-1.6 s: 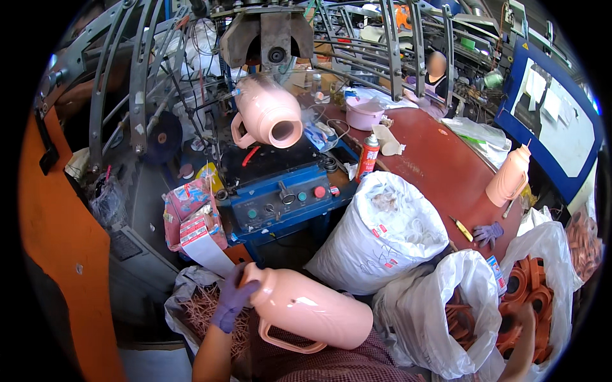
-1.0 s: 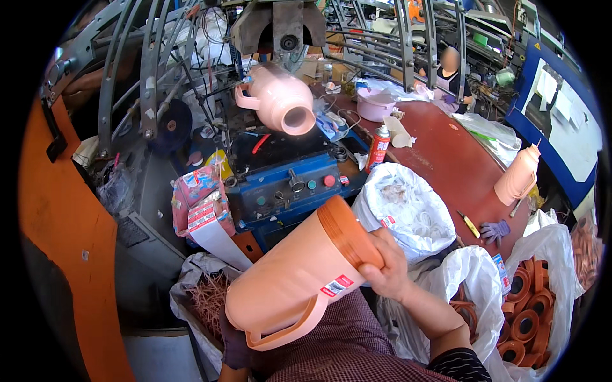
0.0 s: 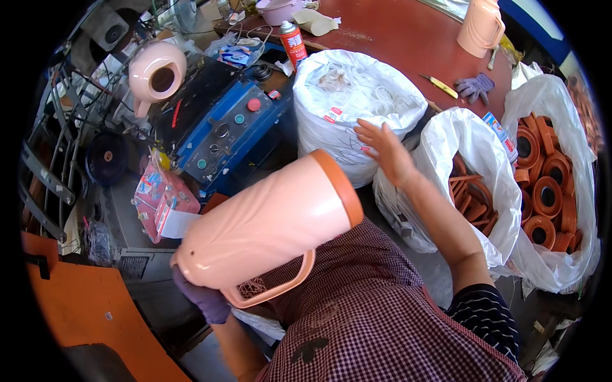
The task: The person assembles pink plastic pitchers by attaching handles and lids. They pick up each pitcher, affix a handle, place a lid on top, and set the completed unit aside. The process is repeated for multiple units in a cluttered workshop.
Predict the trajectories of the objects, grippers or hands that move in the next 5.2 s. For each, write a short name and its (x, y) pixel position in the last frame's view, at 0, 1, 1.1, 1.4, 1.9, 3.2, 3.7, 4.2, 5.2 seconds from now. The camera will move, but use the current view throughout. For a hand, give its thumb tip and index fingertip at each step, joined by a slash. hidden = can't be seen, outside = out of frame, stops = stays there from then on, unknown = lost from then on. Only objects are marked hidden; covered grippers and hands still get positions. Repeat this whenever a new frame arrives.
pink plastic pitcher: (263, 227) (287, 239) (276, 243) (271, 260) (276, 267) (318, 244) (329, 116) (407, 15) hidden
orange round base cap: (339, 186) (364, 229) (354, 229) hidden hidden hidden hidden hidden hidden
orange U-shaped handle: hidden (478, 146) (478, 116) (294, 80) (249, 151) (251, 161) (216, 127) (382, 10) hidden
left hand: (185, 263)/(185, 247) (215, 251)/(187, 221) (214, 251)/(183, 220) (271, 295)/(194, 246) (291, 302)/(231, 254) (251, 233)/(266, 218) (200, 184)/(201, 168) (285, 245)/(286, 241) (229, 322)/(227, 326)
right hand: (366, 134)/(342, 141) (492, 150)/(490, 149) (503, 140)/(500, 140) (351, 134)/(357, 166) (287, 181)/(275, 199) (320, 163)/(318, 180) (373, 161)/(373, 145) (421, 13)/(431, 23) unknown

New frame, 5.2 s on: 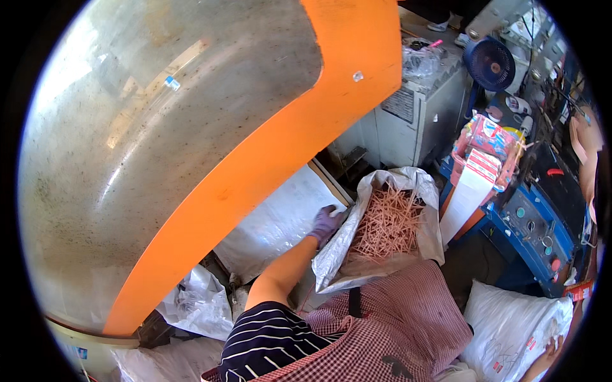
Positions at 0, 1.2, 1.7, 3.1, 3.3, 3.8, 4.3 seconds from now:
pink plastic pitcher: hidden hidden (297, 220) (352, 227) (385, 221) (393, 220) (380, 222)
thin pink plastic sprue: hidden hidden hidden (283, 276) (310, 285) (322, 293) (314, 290)
left hand: (341, 215)/(333, 208) (296, 246)/(288, 240) (289, 248)/(284, 236) (314, 215)/(322, 217) (355, 234)/(367, 236) (371, 236)/(387, 239) (342, 219)/(354, 222)

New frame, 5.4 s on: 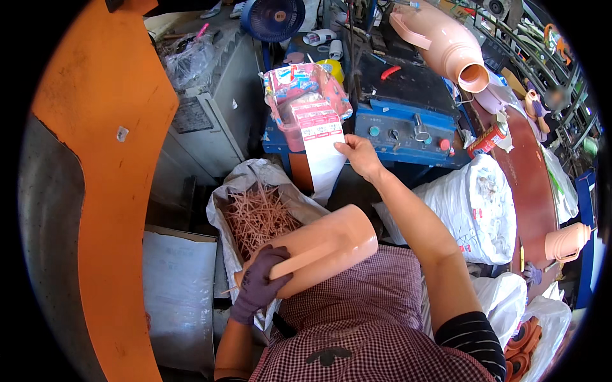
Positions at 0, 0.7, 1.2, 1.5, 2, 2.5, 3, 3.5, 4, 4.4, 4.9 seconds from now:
pink plastic pitcher: (311, 253) (325, 258) (325, 258) (337, 254) (340, 256) (338, 256) (337, 252) (315, 263) (357, 313) (373, 315) (283, 232)
red and white barcode sticker: hidden (314, 127) (324, 189) (397, 234) (378, 246) (374, 247) (377, 241) hidden hidden hidden hidden
thin pink plastic sprue: (229, 289) (238, 272) (242, 282) (252, 286) (258, 292) (260, 294) (254, 291) (295, 298) (366, 302) (355, 313) hidden
left hand: (291, 278)/(287, 262) (311, 293)/(312, 277) (310, 289)/(306, 273) (307, 289)/(306, 276) (313, 291)/(309, 280) (313, 292)/(311, 280) (298, 287)/(295, 270) (218, 228)/(234, 211) (352, 313)/(379, 237) (353, 353)/(385, 265) (253, 254)/(178, 187)
right hand: (336, 146)/(335, 148) (317, 125)/(317, 121) (341, 190)/(342, 186) (404, 233)/(405, 235) (386, 246)/(386, 248) (380, 247)/(387, 244) (370, 242)/(373, 236) (374, 316)/(376, 299) (363, 341)/(364, 325) (364, 355)/(371, 341) (488, 230)/(488, 231)

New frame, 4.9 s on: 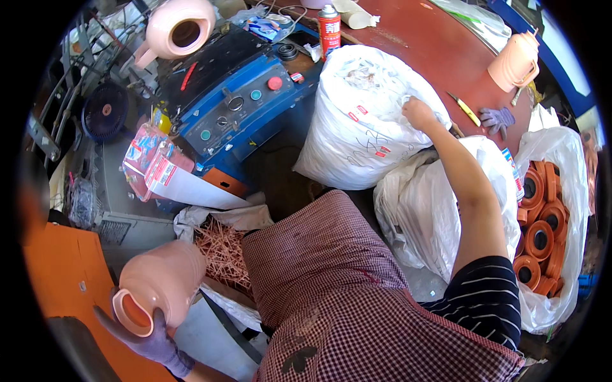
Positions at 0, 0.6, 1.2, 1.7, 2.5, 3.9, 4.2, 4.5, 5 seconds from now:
pink plastic pitcher: (179, 29) (179, 29) (179, 29) (179, 29) (254, 147) (371, 216) (362, 230) (342, 239) (325, 239)
pink plastic pitcher: (161, 283) (248, 240) (252, 250) (226, 242) (92, 215) (176, 38) (175, 32) stops
left hand: (150, 307)/(98, 301) (286, 251)/(236, 219) (300, 256)/(262, 223) (246, 252)/(206, 227) (105, 272)/(48, 298) (182, 58)/(187, 24) (335, 231)/(331, 153) (295, 249)/(281, 164) (269, 247)/(254, 190)
right hand: (404, 111)/(405, 111) (320, 165)/(310, 145) (281, 259)/(274, 256) (217, 186)/(193, 171) (345, 197)/(318, 128) (357, 209)/(360, 168) (424, 187)/(424, 151) (525, 196)/(527, 197) (538, 206)/(534, 206)

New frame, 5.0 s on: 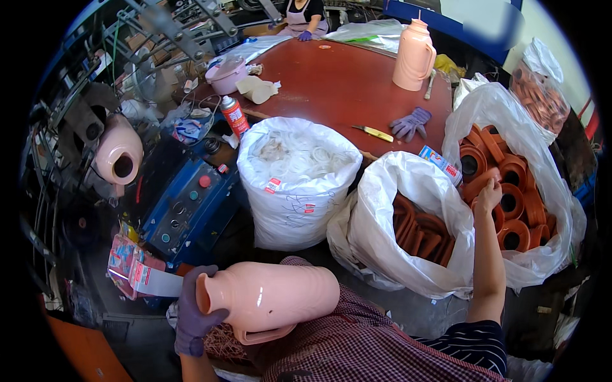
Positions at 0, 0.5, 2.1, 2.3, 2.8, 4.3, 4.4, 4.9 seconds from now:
pink plastic pitcher: (273, 296) (219, 284) (227, 323) (231, 318) (226, 313) (240, 306) stops
orange round base cap: (481, 185) (345, 267) (308, 258) (299, 288) (294, 320) (313, 335) stops
left hand: (226, 312)/(204, 271) (181, 330)/(174, 318) (193, 363)/(164, 341) (164, 329)/(168, 323) (166, 280)/(174, 287) (189, 305)/(193, 269) (191, 304)/(194, 270) (194, 307)/(199, 267)
right hand: (489, 175)/(486, 177) (344, 222)/(335, 227) (266, 237)/(276, 251) (279, 256)/(286, 281) (231, 169)/(230, 167) (298, 330)/(279, 322) (302, 328)/(281, 322) (308, 322)/(288, 317)

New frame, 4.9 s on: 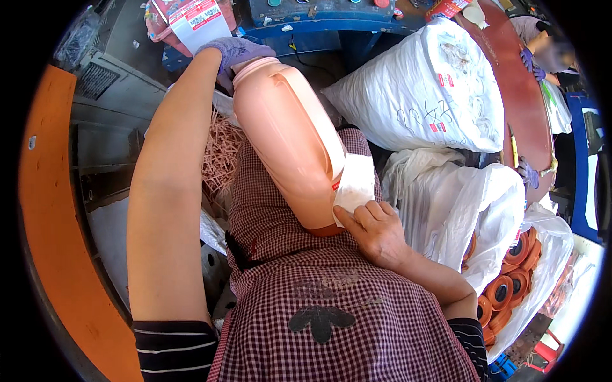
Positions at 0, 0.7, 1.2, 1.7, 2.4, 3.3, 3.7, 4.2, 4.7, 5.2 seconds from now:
orange round base cap: (327, 230) (331, 231) (333, 228) (331, 228) (336, 213) (332, 207) (331, 205) (353, 201) (328, 232) (329, 231)
white wiping tissue: (355, 185) (356, 182) (353, 172) (358, 180) (462, 175) (338, 225) (325, 249) (335, 235) (333, 212) (335, 213)
left hand: (223, 98)/(276, 60) (232, 98)/(276, 63) (233, 98)/(275, 62) (235, 96)/(275, 64) (263, 68)/(267, 68) (264, 79)/(271, 72) (251, 76)/(257, 70) (237, 96)/(264, 68) (234, 103)/(278, 66) (243, 102)/(276, 68)
right hand: (355, 228)/(342, 205) (358, 225)/(345, 203) (356, 220)/(343, 197) (356, 224)/(345, 201) (469, 179)/(469, 178) (353, 228)/(354, 220) (329, 262)/(321, 250) (338, 239)/(335, 225) (344, 221)/(341, 209) (343, 214)/(342, 205)

